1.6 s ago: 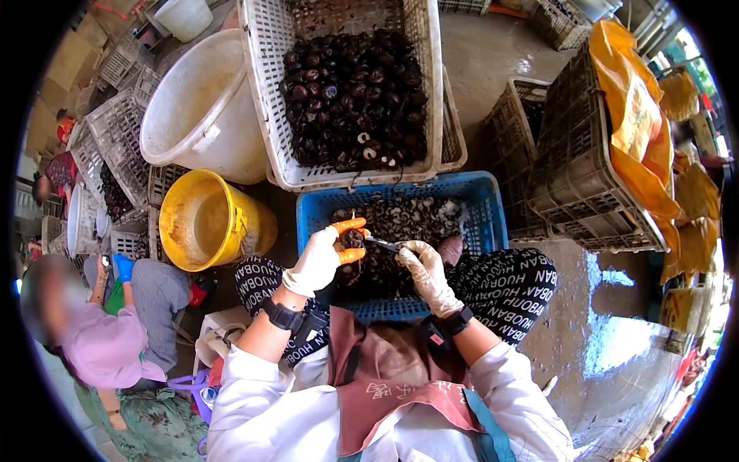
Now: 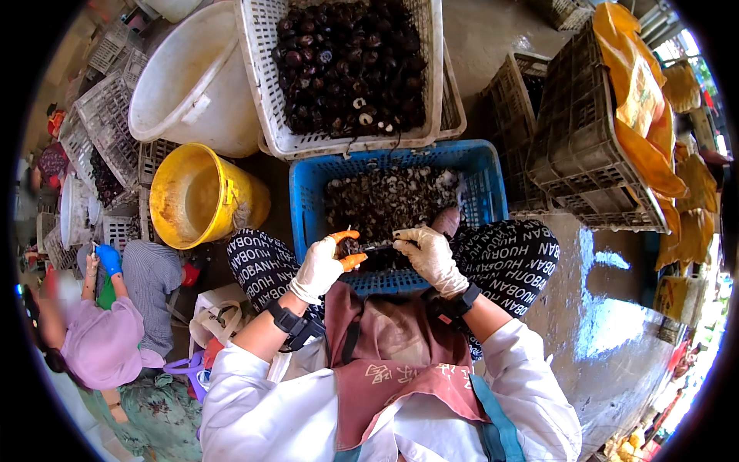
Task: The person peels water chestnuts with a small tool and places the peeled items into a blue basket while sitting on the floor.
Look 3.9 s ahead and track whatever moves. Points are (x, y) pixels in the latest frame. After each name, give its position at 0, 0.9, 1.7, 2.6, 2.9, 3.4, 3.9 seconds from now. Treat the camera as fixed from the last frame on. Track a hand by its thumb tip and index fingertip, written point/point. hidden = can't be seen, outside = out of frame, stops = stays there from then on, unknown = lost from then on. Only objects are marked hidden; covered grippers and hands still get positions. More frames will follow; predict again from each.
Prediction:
small metal peeler: (379, 246) (368, 244) (374, 243) (370, 230) (381, 230) (402, 227) (375, 244)
water chestnut: (349, 247) (363, 243) (365, 245) (370, 244) (367, 234) (371, 248) (364, 246)
left hand: (361, 258)/(358, 237) (377, 254)/(373, 232) (377, 260)/(373, 243) (383, 254)/(380, 231) (382, 246)/(380, 220) (378, 260)/(381, 242) (378, 263)/(374, 239)
right hand: (397, 245)/(399, 236) (385, 249)/(387, 241) (391, 243)/(390, 237) (385, 236)/(383, 233) (397, 238)/(398, 229) (412, 232)/(414, 228) (392, 247)/(392, 240)

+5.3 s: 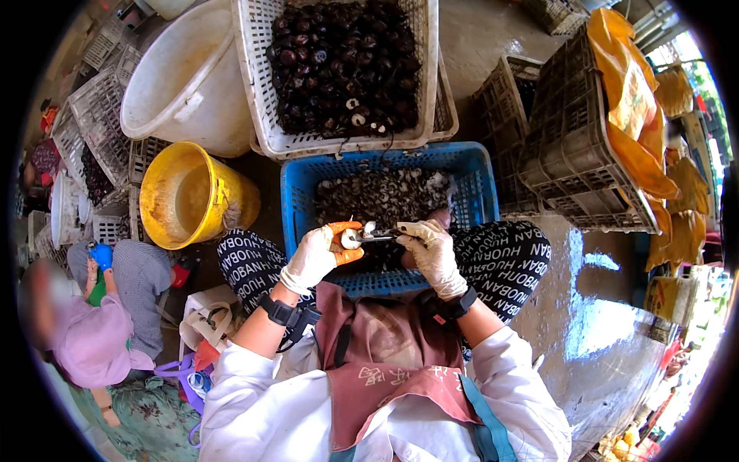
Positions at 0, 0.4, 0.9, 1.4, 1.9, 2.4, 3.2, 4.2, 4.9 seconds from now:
small metal peeler: (381, 237) (381, 252) (384, 231) (378, 234) (358, 245) (369, 237) (380, 232) stops
water chestnut: (350, 238) (357, 266) (365, 258) (359, 246) (353, 245) (357, 247) (357, 251) (354, 252) (362, 245)
left hand: (361, 254)/(359, 226) (364, 282)/(364, 266) (361, 258)/(371, 249) (357, 245)/(364, 232) (346, 241)/(356, 232) (354, 248)/(356, 242) (357, 253)/(361, 239) (352, 249)/(360, 238) (356, 246)/(367, 234)
right hand: (401, 241)/(402, 228) (397, 252)/(394, 242) (397, 237)/(400, 230) (396, 241)/(396, 230) (379, 250)/(379, 239) (387, 242)/(388, 232) (396, 237)/(396, 229) (395, 237)/(396, 228) (393, 239)/(393, 236)

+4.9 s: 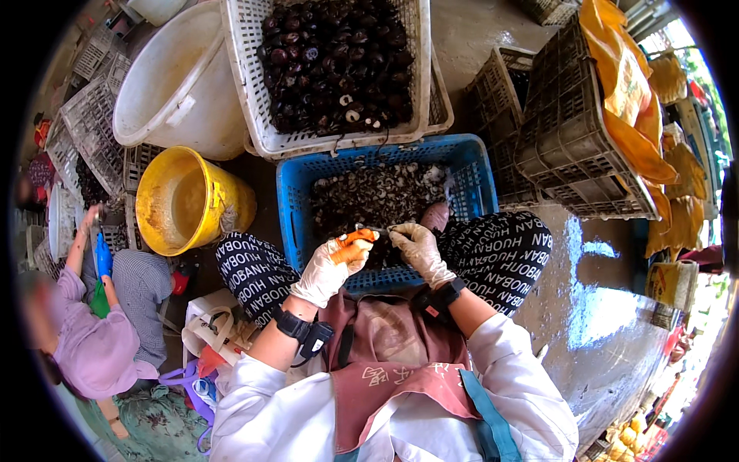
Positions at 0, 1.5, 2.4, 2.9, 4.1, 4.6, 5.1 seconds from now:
small metal peeler: (380, 231) (385, 222) (380, 228) (380, 232) (377, 231) (366, 246) (385, 221)
water chestnut: (360, 243) (364, 246) (360, 249) (359, 252) (364, 250) (355, 250) (340, 213)
left hand: (354, 244)/(365, 231) (360, 247)/(359, 234) (352, 243)/(363, 236) (358, 252)/(363, 243) (367, 257)/(352, 219) (368, 258)/(349, 213) (332, 197)/(346, 205)
right hand: (391, 235)/(391, 233) (400, 227)/(403, 222) (396, 232)/(397, 227) (394, 235)/(397, 228) (394, 236)/(394, 232) (389, 243)/(391, 234) (399, 226)/(397, 234)

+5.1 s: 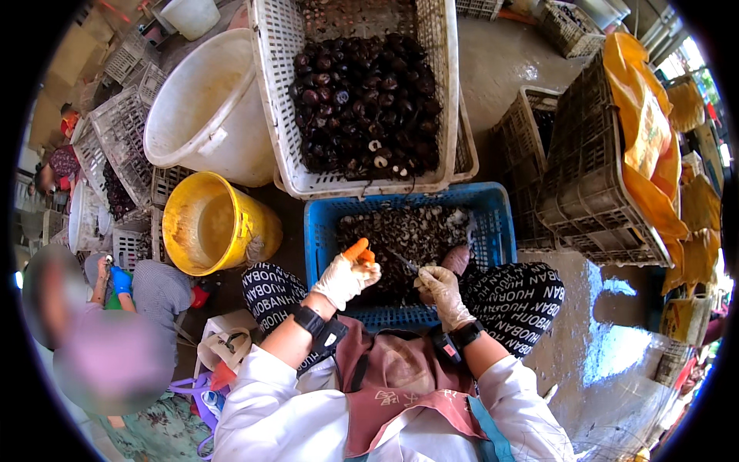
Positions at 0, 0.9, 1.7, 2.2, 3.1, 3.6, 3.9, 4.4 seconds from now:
small metal peeler: (408, 264) (400, 265) (397, 267) (403, 280) (379, 273) (398, 280) (403, 281) (393, 281)
water chestnut: hidden (324, 173) (366, 260) (373, 278) stops
left hand: (359, 240)/(371, 249) (325, 175)/(328, 164) (374, 268)/(374, 248) (379, 287)/(381, 270) (378, 282)/(376, 274) (381, 287)/(379, 268) (382, 289)/(379, 269) (377, 288)/(375, 277)
right hand: (421, 271)/(418, 277) (415, 271)/(410, 277) (416, 274)/(417, 265) (421, 283)/(424, 275) (394, 278)/(396, 272) (416, 285)/(419, 276) (420, 286)/(424, 279) (408, 284)/(409, 278)

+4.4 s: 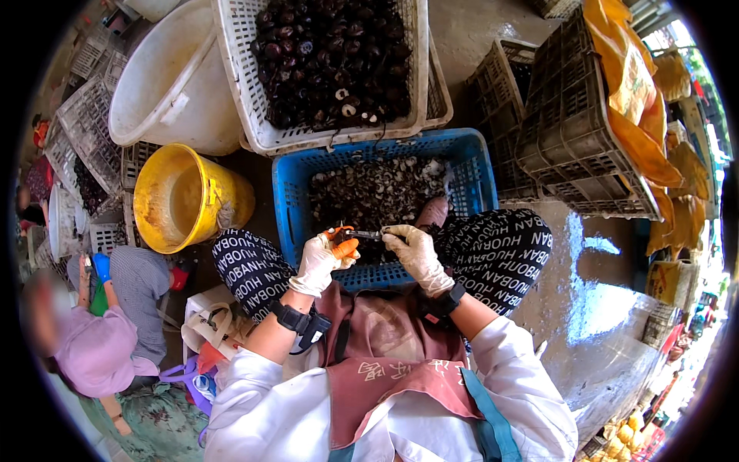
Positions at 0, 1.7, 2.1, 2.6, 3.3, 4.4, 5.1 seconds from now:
small metal peeler: (368, 234) (374, 215) (357, 243) (356, 243) (370, 220) (360, 241) (384, 222)
left hand: (352, 243)/(350, 231) (363, 247)/(358, 228) (364, 254)/(360, 235) (361, 256)/(358, 237) (365, 254)/(359, 228) (369, 252)/(365, 227) (366, 259)/(367, 241)
right hand: (384, 236)/(385, 230) (390, 220)/(390, 216) (376, 247)/(378, 239) (375, 244)/(377, 236) (386, 228)/(387, 226) (378, 243)/(377, 235) (395, 231)/(396, 228)

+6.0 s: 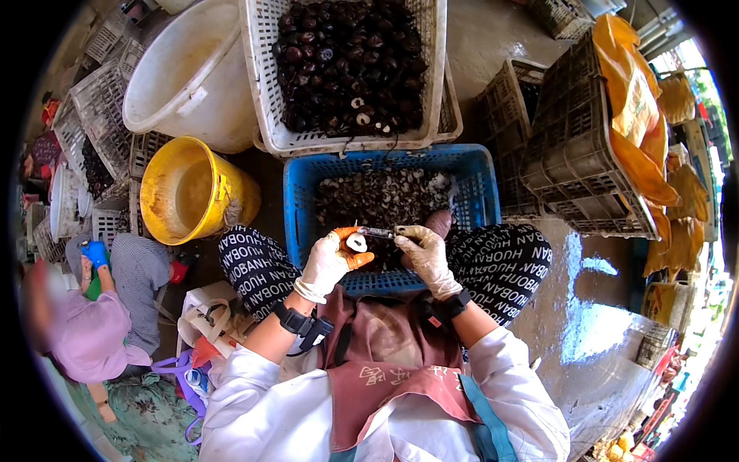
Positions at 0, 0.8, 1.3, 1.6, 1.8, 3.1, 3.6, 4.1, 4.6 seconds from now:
small metal peeler: (380, 232) (372, 253) (377, 241) (370, 241) (366, 236) (382, 225) (388, 225) (376, 229) (367, 237)
water chestnut: (356, 243) (368, 269) (348, 234) (347, 234) (341, 230) (364, 242) (360, 245) (359, 242) (364, 248)
left hand: (370, 258)/(363, 233) (371, 291)/(382, 268) (362, 248)/(353, 222) (359, 244)/(349, 223) (357, 241)/(344, 222) (359, 243)/(367, 231) (354, 242)/(362, 232) stops
right hand: (397, 239)/(399, 232) (389, 249)/(386, 242) (394, 246)/(393, 241) (386, 245)/(386, 245) (382, 241)/(383, 239) (398, 232)/(399, 225) (398, 231)/(399, 223) (392, 237)/(393, 229) (387, 242)/(389, 233)

